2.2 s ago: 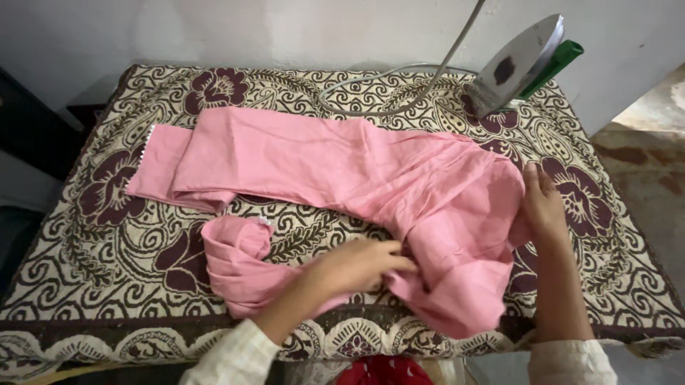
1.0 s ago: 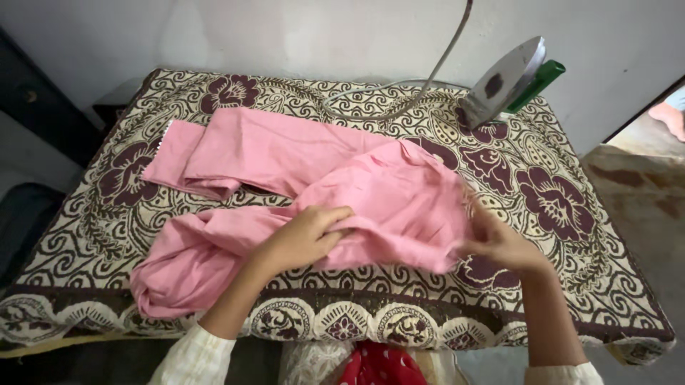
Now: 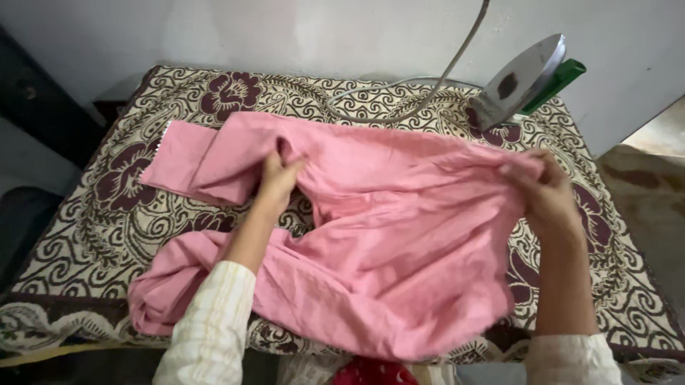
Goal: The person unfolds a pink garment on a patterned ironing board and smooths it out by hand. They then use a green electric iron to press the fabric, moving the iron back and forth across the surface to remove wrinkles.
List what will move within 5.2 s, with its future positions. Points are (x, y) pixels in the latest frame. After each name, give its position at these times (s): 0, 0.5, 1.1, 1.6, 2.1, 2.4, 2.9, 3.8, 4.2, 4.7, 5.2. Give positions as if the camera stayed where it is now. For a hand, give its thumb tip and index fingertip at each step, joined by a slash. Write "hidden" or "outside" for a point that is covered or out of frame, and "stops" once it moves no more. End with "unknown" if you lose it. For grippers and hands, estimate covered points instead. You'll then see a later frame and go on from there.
pink trousers: (348, 214) (350, 207) (350, 209) (348, 213) (355, 215) (360, 219) (365, 226) (353, 221) (343, 203) (354, 199) (365, 202)
left hand: (311, 159)/(291, 137) (329, 195)/(297, 189) (328, 197)/(321, 196) (328, 203)/(322, 195) (331, 201)/(321, 188) (332, 204)/(323, 187) (341, 204)/(330, 203) (336, 261)/(339, 249) (394, 244)/(411, 223) (398, 258)/(407, 213) (477, 186)/(476, 163)
right hand: (509, 166)/(517, 156) (497, 189)/(499, 193) (514, 182)/(492, 189) (474, 210)/(488, 181) (474, 215)/(467, 188) (508, 196)/(515, 167) (503, 208)/(510, 204) (496, 250)/(515, 230) (473, 197)/(494, 197) (522, 180)/(529, 188) (490, 215)/(496, 209)

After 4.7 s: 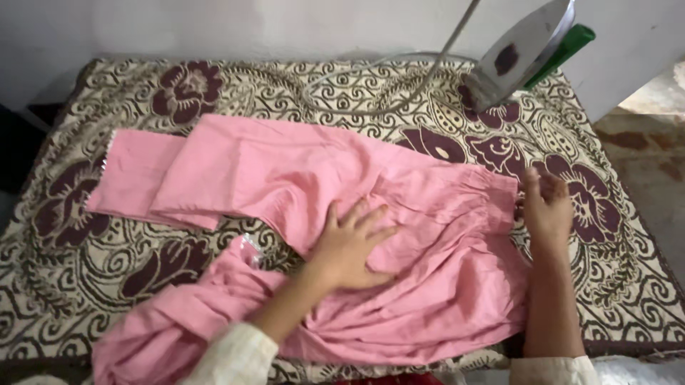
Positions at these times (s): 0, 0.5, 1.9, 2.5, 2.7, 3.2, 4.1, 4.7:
pink trousers: (337, 209) (349, 211) (367, 234) (359, 221) (353, 227) (351, 224) (344, 220) (341, 220)
left hand: (393, 278)/(398, 224) (473, 184)/(471, 157) (416, 379)/(413, 316) (384, 299)/(402, 248) (385, 305)/(401, 247) (172, 165)/(125, 157) (189, 216)/(201, 169) (143, 184)/(148, 162)
right hand: (522, 175)/(529, 181) (491, 219)/(495, 208) (496, 318)/(482, 298) (470, 260)/(497, 259) (483, 268)/(503, 261) (359, 229)/(358, 186) (357, 254)/(343, 206) (354, 274)/(332, 220)

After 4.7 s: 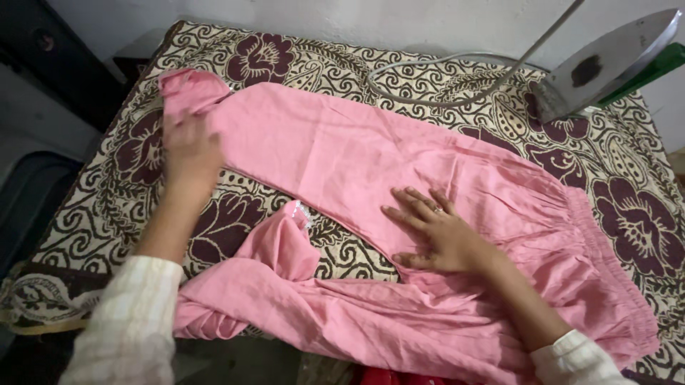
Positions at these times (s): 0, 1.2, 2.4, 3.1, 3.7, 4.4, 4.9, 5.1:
pink trousers: (391, 209) (381, 211) (401, 199) (400, 220) (388, 219) (406, 233) (389, 228) (396, 227)
green-handled electric iron: (607, 67) (607, 67) (603, 62) (557, 147) (512, 214) (463, 167) (476, 223) (469, 192)
left hand: (216, 148)/(223, 129) (491, 171)/(490, 148) (503, 164)/(497, 133) (357, 110)/(392, 106) (386, 122)/(408, 133) (426, 190)/(425, 196) (462, 329)/(465, 312) (469, 351)/(470, 314)
right hand: (397, 261)/(383, 206) (454, 204)/(458, 174) outside/(635, 57) (551, 73)/(583, 136) (467, 145)/(509, 192) (430, 102)/(456, 137) (440, 209)/(457, 205) (433, 147)/(455, 154)

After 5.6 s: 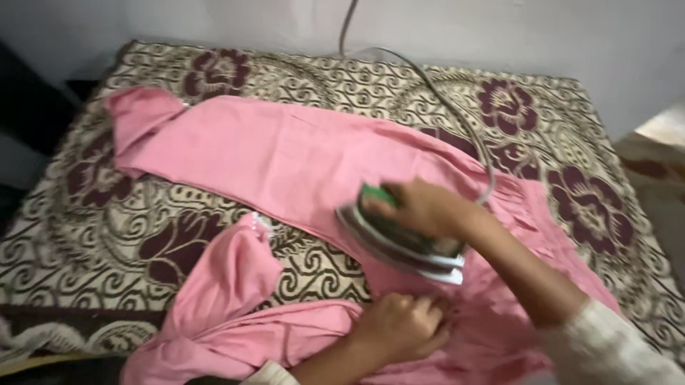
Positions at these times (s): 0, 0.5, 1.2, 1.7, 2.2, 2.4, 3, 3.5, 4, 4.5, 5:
pink trousers: (337, 219) (342, 225) (328, 220) (324, 213) (328, 220) (327, 220) (325, 232) (339, 221) (337, 222) (316, 219) (347, 239)
green-handled electric iron: (405, 235) (397, 214) (388, 225) (361, 230) (346, 185) (347, 204) (312, 206) (285, 176) (304, 158) (353, 217) (348, 202)
left hand: (450, 327)/(436, 311) (396, 370)/(417, 328) (228, 174)/(202, 160) (194, 170)/(184, 180) (192, 169)/(184, 178) (192, 171)/(183, 179) (181, 170)/(146, 168) (185, 168)/(138, 175) (154, 167)/(110, 164) (149, 167)/(109, 167) (236, 166)/(225, 171)
right hand: (368, 203)/(379, 199) (366, 176)/(398, 176) (358, 193)/(386, 182) (337, 242)/(343, 212) (303, 157)/(340, 151) (311, 191)/(345, 185) (266, 186)/(308, 178) (235, 162)/(267, 148) (261, 147)/(296, 134) (348, 245)/(343, 218) (307, 193)/(347, 178)

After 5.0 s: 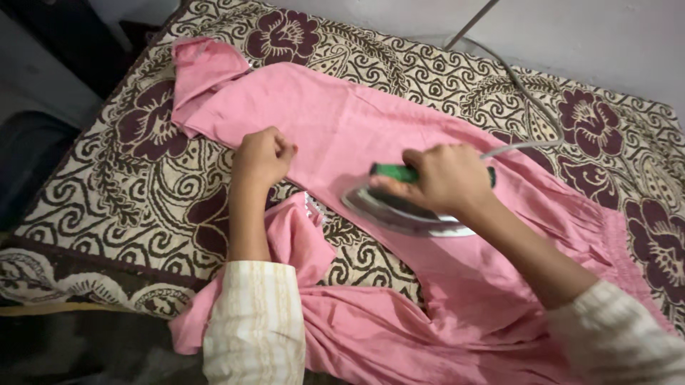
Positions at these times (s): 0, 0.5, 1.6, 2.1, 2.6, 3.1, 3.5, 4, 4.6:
pink trousers: (401, 241) (400, 226) (402, 238) (402, 238) (407, 229) (418, 238) (418, 241) (419, 226) (413, 225)
green-handled electric iron: (415, 203) (357, 169) (398, 187) (445, 230) (481, 235) (480, 177) (487, 213) (474, 157) (444, 182)
left hand: (293, 142)/(281, 145) (239, 120)/(246, 131) (257, 103)/(255, 108) (286, 112)/(285, 112) (376, 165)/(374, 131) (423, 210)/(416, 153) (409, 201)/(385, 153) (397, 196)/(380, 152) (378, 181)/(338, 129)
right hand: (375, 187)/(416, 176) (308, 159)/(356, 147) (346, 156)/(398, 164) (415, 230)/(449, 214) (455, 239)/(481, 214) (467, 129)/(476, 141) (469, 170)/(462, 148) (466, 95)/(484, 120) (423, 140)/(441, 155)

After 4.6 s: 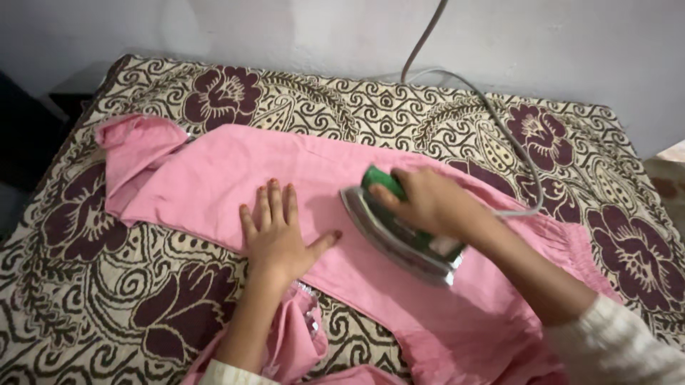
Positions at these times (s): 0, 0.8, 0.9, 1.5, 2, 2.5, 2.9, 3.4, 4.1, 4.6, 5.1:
pink trousers: (380, 283) (370, 288) (372, 284) (370, 281) (376, 342) (376, 342) (372, 324) (372, 291) (356, 270) (355, 263) (355, 262)
green-handled electric iron: (405, 228) (345, 212) (338, 197) (327, 170) (315, 233) (352, 258) (358, 219) (351, 186) (338, 169) (333, 149) (328, 150)
left hand: (338, 234)/(286, 183) (311, 277)/(259, 174) (312, 276)/(257, 174) (242, 203)/(210, 171) (204, 171)/(191, 136) (254, 198)/(264, 159) (284, 196)/(281, 168) (298, 196)/(264, 166) (312, 195)/(275, 165) (312, 195)/(275, 164) (312, 199)/(263, 159)
right hand: (374, 189)/(397, 197) (309, 177)/(331, 175) (301, 161)/(327, 161) (288, 129)/(308, 123) (276, 235)/(285, 186) (325, 233)/(352, 206) (330, 185)/(362, 177) (323, 145)/(332, 121) (309, 124)/(310, 99) (305, 96)/(314, 77) (295, 105)/(303, 85)

